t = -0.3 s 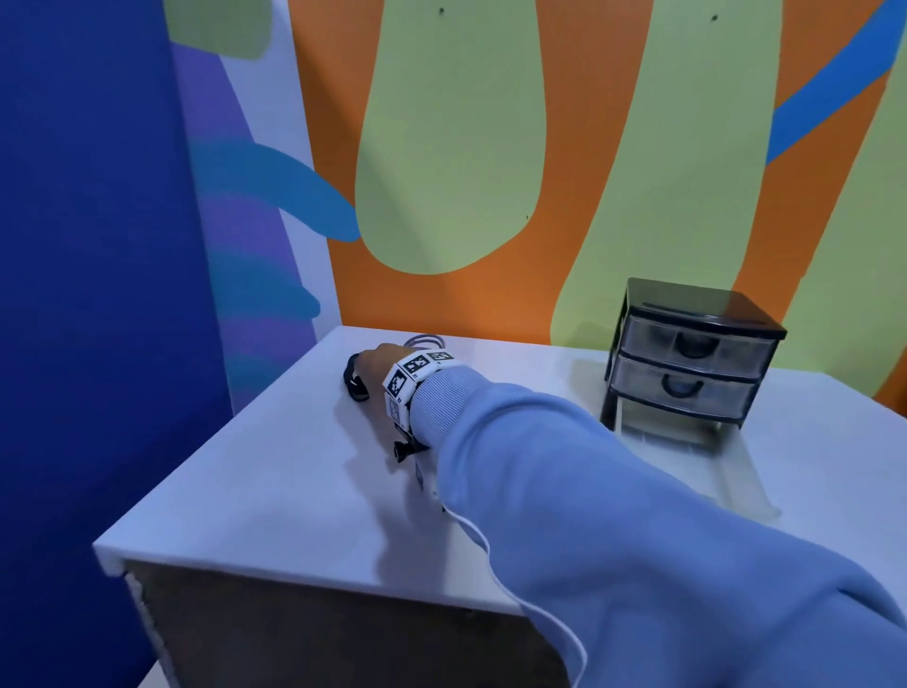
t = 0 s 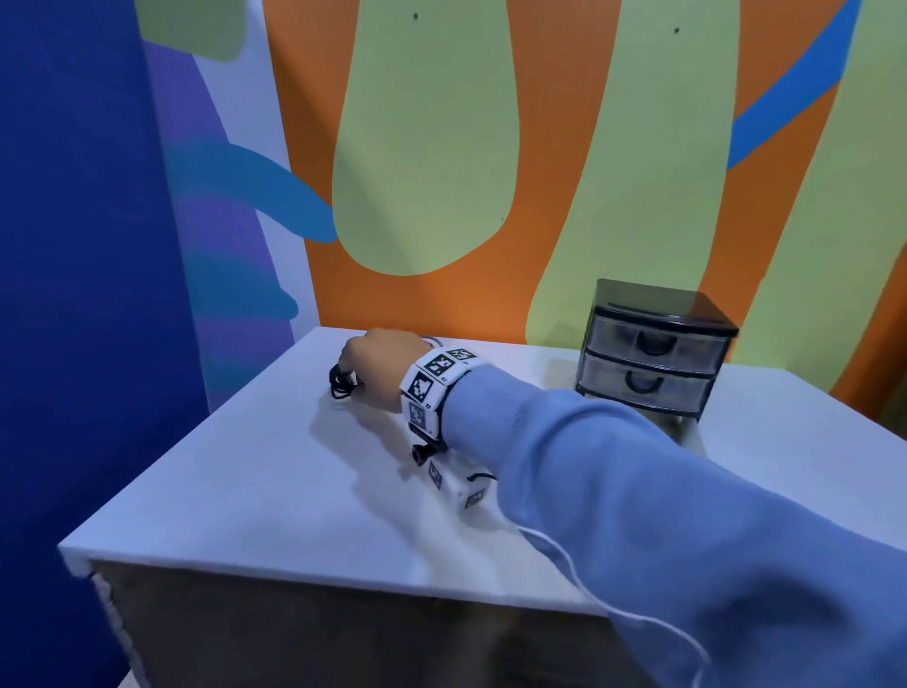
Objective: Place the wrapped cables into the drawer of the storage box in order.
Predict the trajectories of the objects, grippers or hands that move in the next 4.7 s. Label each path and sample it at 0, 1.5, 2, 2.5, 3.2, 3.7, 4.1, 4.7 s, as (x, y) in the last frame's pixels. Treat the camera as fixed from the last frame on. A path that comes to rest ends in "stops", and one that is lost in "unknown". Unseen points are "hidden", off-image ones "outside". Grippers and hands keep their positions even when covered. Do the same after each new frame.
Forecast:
light gray coiled cable: (429, 343) (429, 343) hidden hidden hidden (643, 450) (643, 450) hidden
clear plastic drawer with black handle: (675, 431) (675, 431) (675, 431) (675, 431) (675, 431) (675, 431) (671, 459) (666, 431)

